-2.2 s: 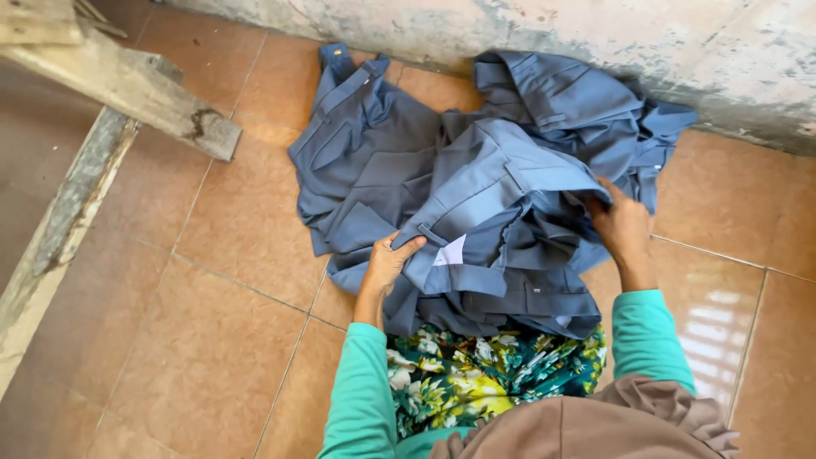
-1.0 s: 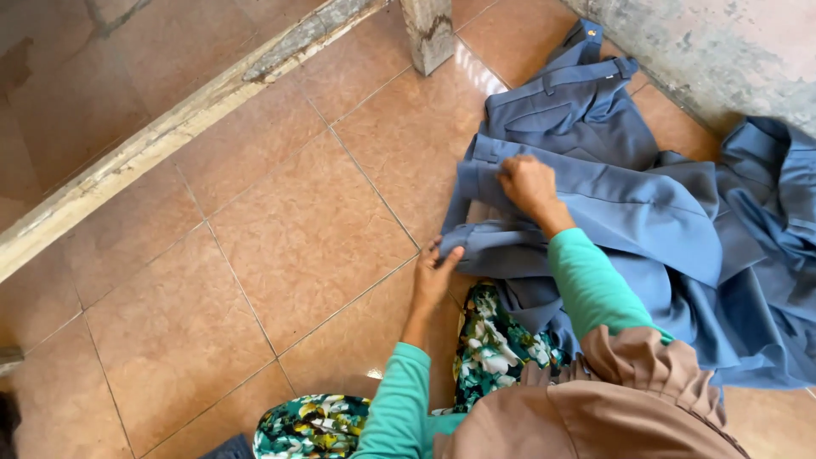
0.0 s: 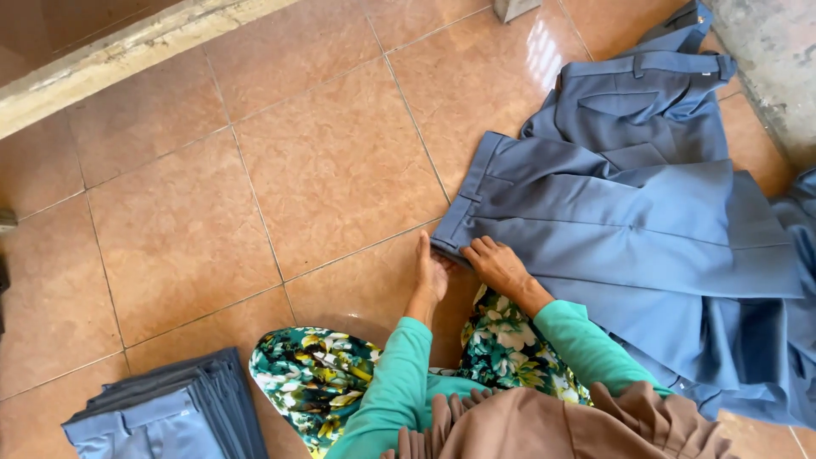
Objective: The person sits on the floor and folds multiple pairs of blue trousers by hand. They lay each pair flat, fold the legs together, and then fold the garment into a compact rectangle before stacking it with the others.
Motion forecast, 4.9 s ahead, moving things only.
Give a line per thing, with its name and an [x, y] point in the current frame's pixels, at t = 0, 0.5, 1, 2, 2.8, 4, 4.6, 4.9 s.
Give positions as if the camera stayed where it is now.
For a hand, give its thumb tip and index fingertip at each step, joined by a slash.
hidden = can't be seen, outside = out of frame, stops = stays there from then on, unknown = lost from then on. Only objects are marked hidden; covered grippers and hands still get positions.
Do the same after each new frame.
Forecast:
blue trousers: [625, 236] [587, 218] [533, 219] [402, 227] [407, 240] [312, 244] [297, 249] [292, 256]
left hand: [429, 230]/[438, 236] [423, 215]/[406, 213] [363, 229]/[353, 232] [305, 285]/[319, 301] [315, 278]/[337, 278] [340, 264]/[351, 275] [313, 270]/[334, 263] [283, 280]/[305, 279]
right hand: [469, 254]/[468, 254] [553, 254]/[550, 255] [478, 283]/[480, 283] [331, 288]/[334, 290] [436, 291]/[437, 291] [372, 283]/[368, 280] [413, 283]/[406, 276] [418, 298]/[403, 283]

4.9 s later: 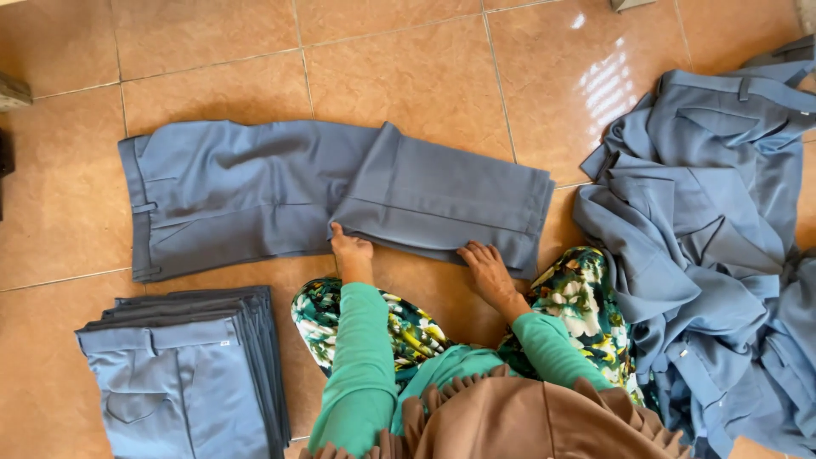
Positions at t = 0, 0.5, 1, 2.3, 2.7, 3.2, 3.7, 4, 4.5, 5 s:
blue trousers: [344, 198] [315, 199] [316, 198] [380, 204] [426, 200] [373, 203] [365, 200] [364, 198] [368, 203] [364, 211]
left hand: [327, 220]/[345, 225] [324, 225]/[325, 247] [354, 227]/[355, 242] [423, 225]/[419, 212] [523, 232]/[519, 216] [374, 200]/[386, 204] [416, 216]/[406, 195] [404, 204]/[393, 183] [406, 203]/[394, 183] [402, 256]/[381, 237]
right hand: [469, 266]/[458, 248] [477, 225]/[478, 217] [479, 217]/[490, 217] [566, 187]/[602, 148] [602, 165]/[647, 108] [409, 218]/[421, 169] [434, 200]/[435, 181] [483, 183]/[495, 163] [489, 174]/[498, 153] [503, 245]/[520, 237]

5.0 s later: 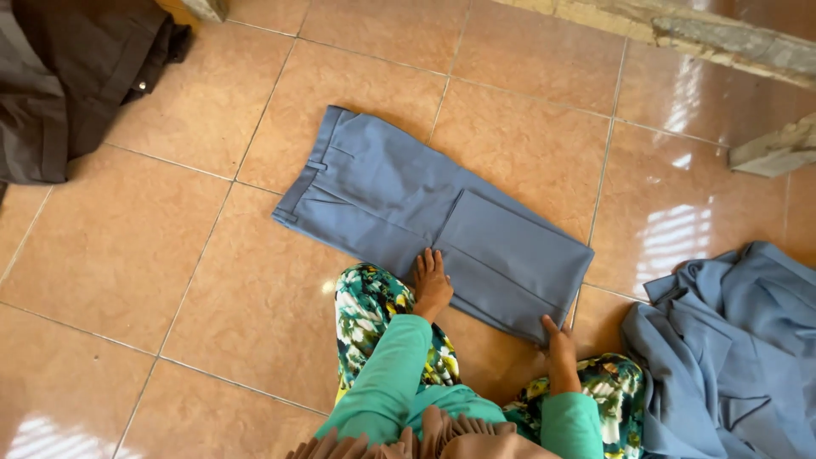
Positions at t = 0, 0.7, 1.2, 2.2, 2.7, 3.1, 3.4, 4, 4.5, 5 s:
blue trousers: [433, 223] [491, 240] [487, 235] [487, 229] [493, 230] [492, 234] [492, 233] [491, 227] [498, 251] [450, 265]
left hand: [447, 277]/[437, 252] [456, 429]/[459, 399] [476, 281]/[478, 282] [467, 243]/[463, 222] [446, 229]/[441, 207] [446, 228]/[442, 205] [445, 229]/[442, 206] [441, 227]/[437, 206] [445, 259]/[424, 251] [478, 246]/[430, 244]
right hand: [543, 312]/[559, 313] [529, 235]/[538, 222] [492, 300]/[495, 273] [477, 268]/[485, 245] [488, 250]/[501, 230] [541, 219]/[561, 208] [494, 218]/[503, 199] [491, 291]/[503, 269] [487, 321]/[519, 282] [488, 324]/[490, 315]

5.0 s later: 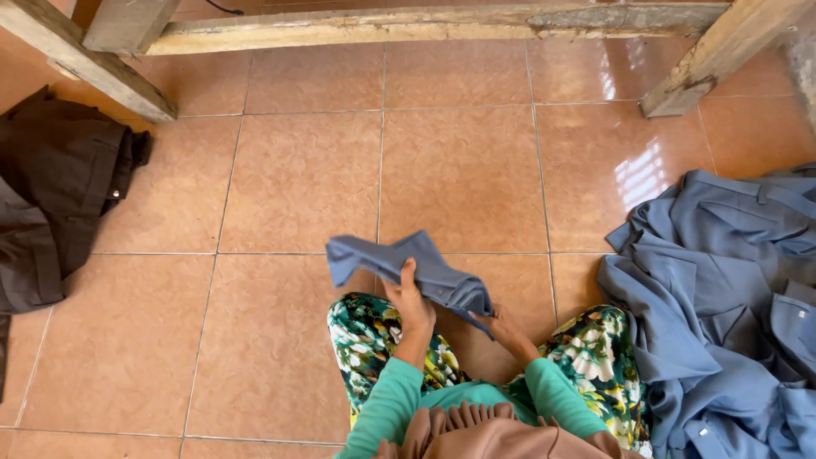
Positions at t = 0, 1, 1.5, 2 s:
blue trousers: [414, 270] [447, 239] [433, 262] [334, 272]
left hand: [420, 244]/[387, 256] [428, 266]/[413, 286] [430, 292]/[408, 293] [288, 306]/[283, 298]
right hand: [468, 314]/[469, 307] [483, 299]/[485, 294] [491, 244]/[502, 248] [384, 207]/[394, 201]

